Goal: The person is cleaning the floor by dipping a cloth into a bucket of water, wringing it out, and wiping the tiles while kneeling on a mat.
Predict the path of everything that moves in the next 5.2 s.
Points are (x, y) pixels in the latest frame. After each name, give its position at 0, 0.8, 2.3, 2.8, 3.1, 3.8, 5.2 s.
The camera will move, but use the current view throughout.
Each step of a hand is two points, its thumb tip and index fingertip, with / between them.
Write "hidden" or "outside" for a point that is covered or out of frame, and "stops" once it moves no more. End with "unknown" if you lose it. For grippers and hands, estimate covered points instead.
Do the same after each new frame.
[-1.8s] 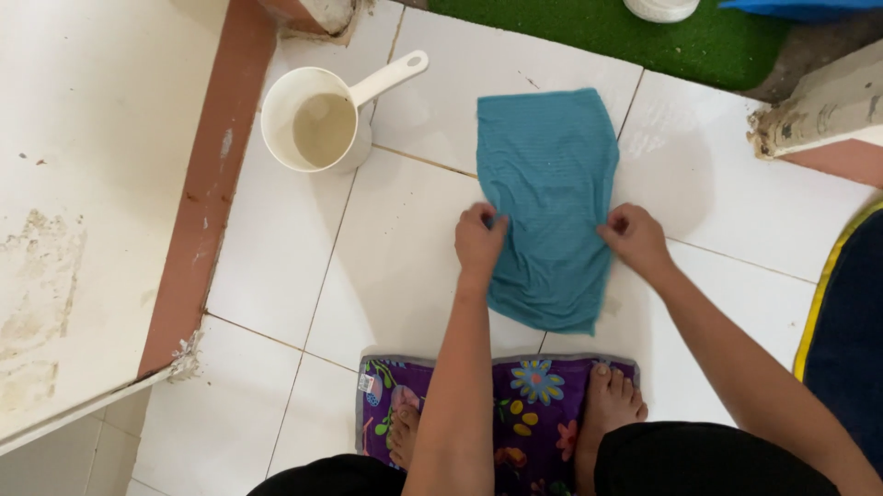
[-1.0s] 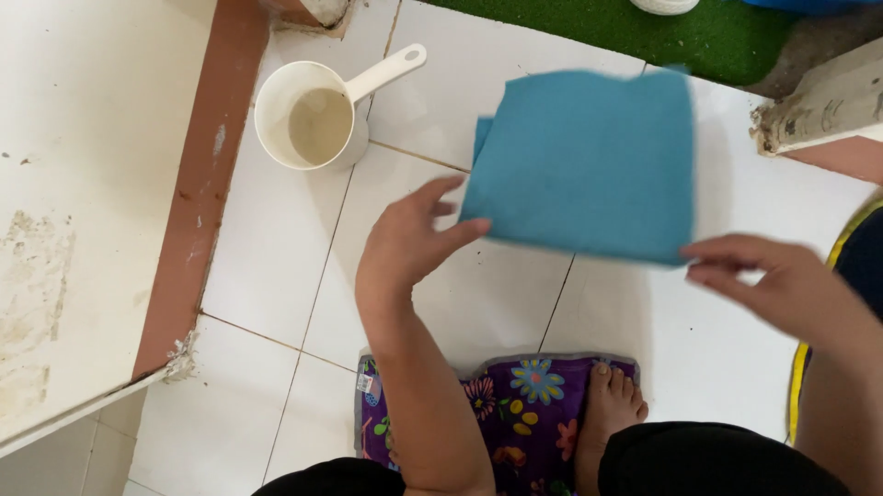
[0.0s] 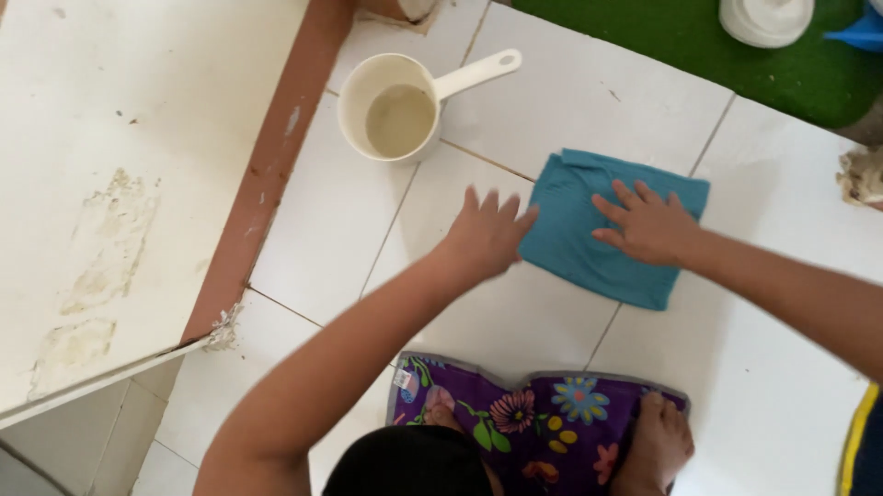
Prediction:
teal cleaning cloth: (611, 227) (527, 210) (485, 232) (497, 227) (498, 204) (446, 247) (594, 198)
left hand: (514, 254)/(535, 210) (442, 318)/(410, 272) (439, 322)/(396, 277) stops
right hand: (593, 235)/(599, 203) (500, 239)/(501, 202) (478, 247)/(474, 216) (447, 267)/(454, 227) (486, 227)/(482, 197) (440, 281)/(429, 252) (547, 221)/(562, 199)

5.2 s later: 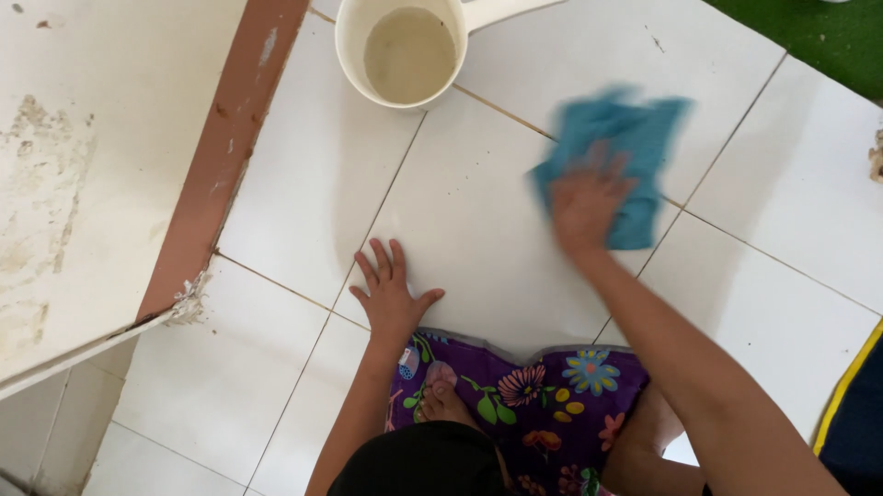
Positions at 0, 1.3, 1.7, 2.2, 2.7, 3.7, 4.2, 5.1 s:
teal cleaning cloth: (611, 163) (458, 182) (667, 111) (437, 220) (457, 209) (270, 242) (449, 261) hidden
left hand: (443, 294)/(393, 243) (440, 295)/(391, 247) (443, 298)/(393, 246) (443, 282)/(403, 244) (375, 220)/(354, 213) (305, 248)/(256, 231) (492, 291)/(488, 261) (418, 242)/(397, 206)
right hand: (558, 186)/(576, 162) (456, 214)/(447, 209) (590, 131)/(615, 98) (479, 222)/(494, 187) (505, 189)/(517, 169) (497, 195)/(505, 174) (453, 238)/(451, 220) (644, 389)/(653, 385)

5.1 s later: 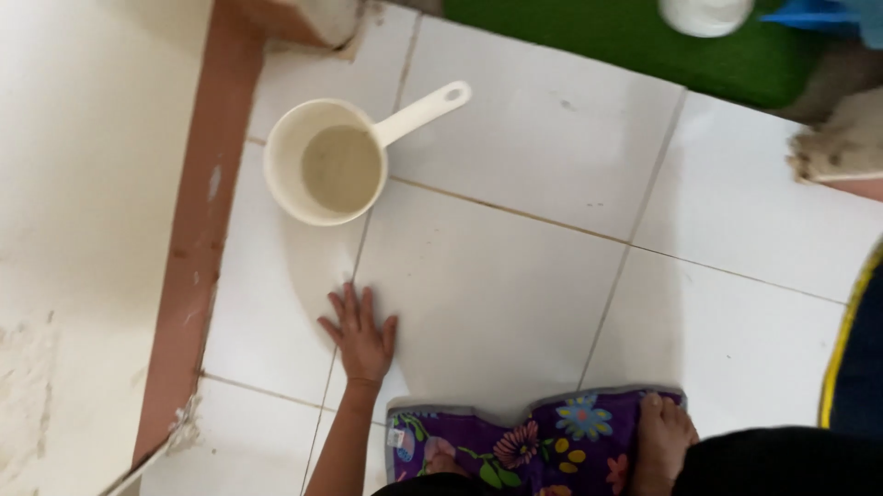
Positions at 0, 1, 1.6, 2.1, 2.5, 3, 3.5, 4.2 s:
teal cleaning cloth: hidden (726, 75) outside (722, 141) (639, 160) (440, 208) (328, 150) (394, 254)
white plastic water dipper: (328, 163) (328, 163) (328, 163) (328, 163) (328, 163) (328, 163) (352, 152) (418, 276)
left hand: (392, 315)/(365, 287) (560, 337)/(587, 285) (538, 336)/(538, 284) (507, 330)/(500, 277) (514, 329)/(512, 272) (422, 331)/(384, 290) (414, 356)/(360, 303) (419, 303)/(424, 285)
right hand: (647, 409)/(655, 403) (723, 145)/(698, 131) (840, 47)/(829, 21) (724, 169)/(705, 157) unknown

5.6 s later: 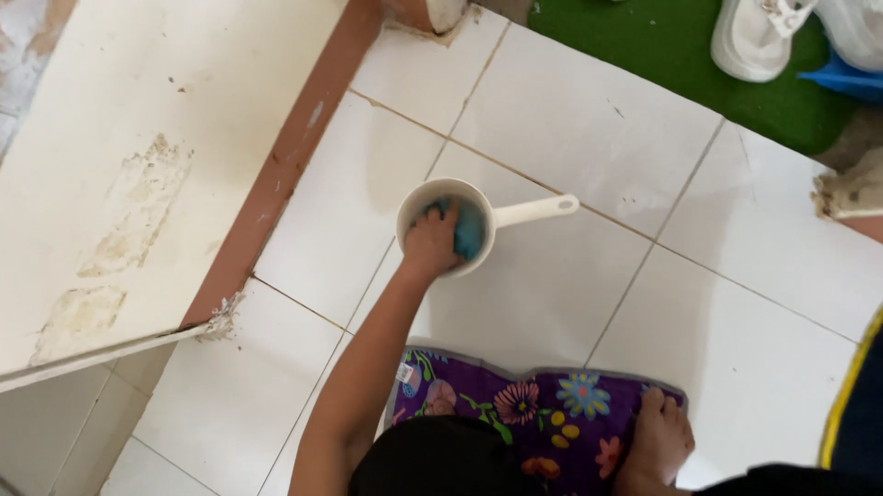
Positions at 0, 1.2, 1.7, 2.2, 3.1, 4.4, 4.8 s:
teal cleaning cloth: (459, 230) (447, 229) (427, 231) (420, 234) (459, 248) hidden hidden
white plastic water dipper: (447, 227) (447, 227) (447, 227) (447, 227) (439, 252) outside hidden
left hand: (464, 266)/(456, 208) (448, 228)/(402, 202) (429, 213)/(419, 210) (416, 206)/(419, 220) (473, 210)/(457, 226) unknown
right hand: (651, 413)/(655, 406) (458, 190)/(450, 202) (439, 206)/(436, 235) (421, 216)/(432, 236) (527, 242)/(524, 230) unknown

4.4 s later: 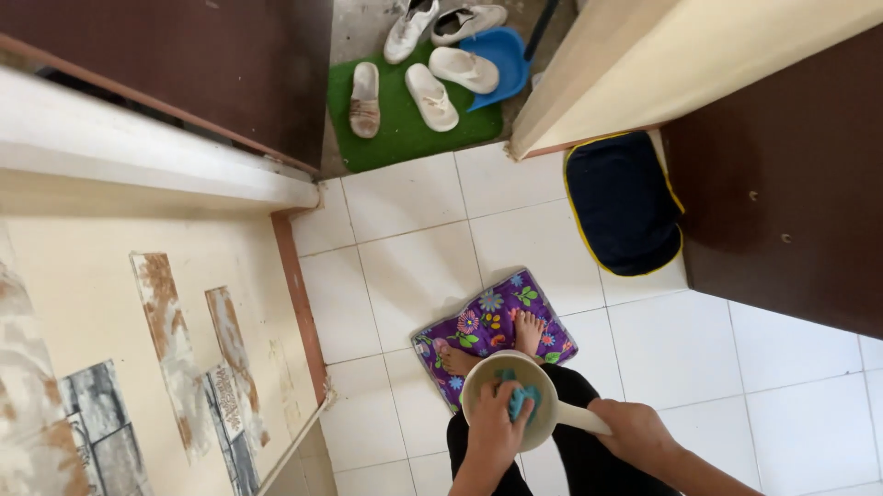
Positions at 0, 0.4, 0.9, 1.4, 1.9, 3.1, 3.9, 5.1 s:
teal cleaning cloth: (516, 400) (579, 412) (540, 427) (561, 487) outside outside outside outside
white plastic water dipper: (509, 401) (543, 384) (529, 401) (552, 470) outside outside outside outside
left hand: (534, 402)/(524, 392) (603, 419)/(573, 386) (555, 445)/(543, 400) outside/(571, 460) outside outside outside outside
right hand: (594, 427)/(601, 424) (632, 437)/(640, 435) (574, 494)/(582, 492) outside outside outside outside outside

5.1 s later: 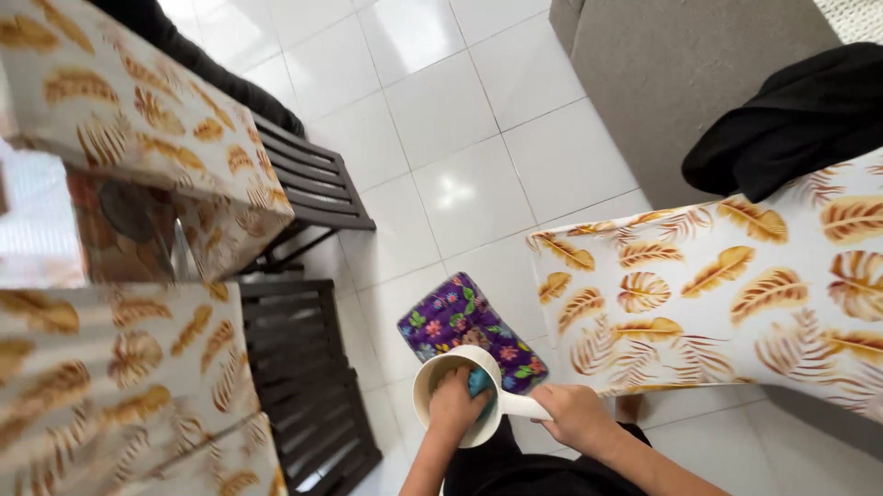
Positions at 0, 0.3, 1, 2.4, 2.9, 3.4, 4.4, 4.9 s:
teal cleaning cloth: (477, 384) (432, 330) (473, 147) (506, 153) (540, 171) (557, 178) (553, 158) (553, 165)
white plastic water dipper: (458, 397) (408, 339) (456, 152) (504, 147) (540, 169) (554, 163) stops
left hand: (488, 390)/(472, 366) (440, 339)/(429, 319) (477, 156)/(470, 139) (505, 162)/(508, 150) (535, 182)/(540, 171) (556, 180)/(561, 174) (564, 143)/(559, 156) (561, 152)/(557, 163)
right hand: (535, 419)/(539, 402) (476, 371)/(484, 356) (514, 178)/(522, 164) (505, 175)/(513, 178) (534, 195)/(541, 199) (564, 179)/(578, 179) (570, 160)/(558, 164) (557, 158)/(555, 166)

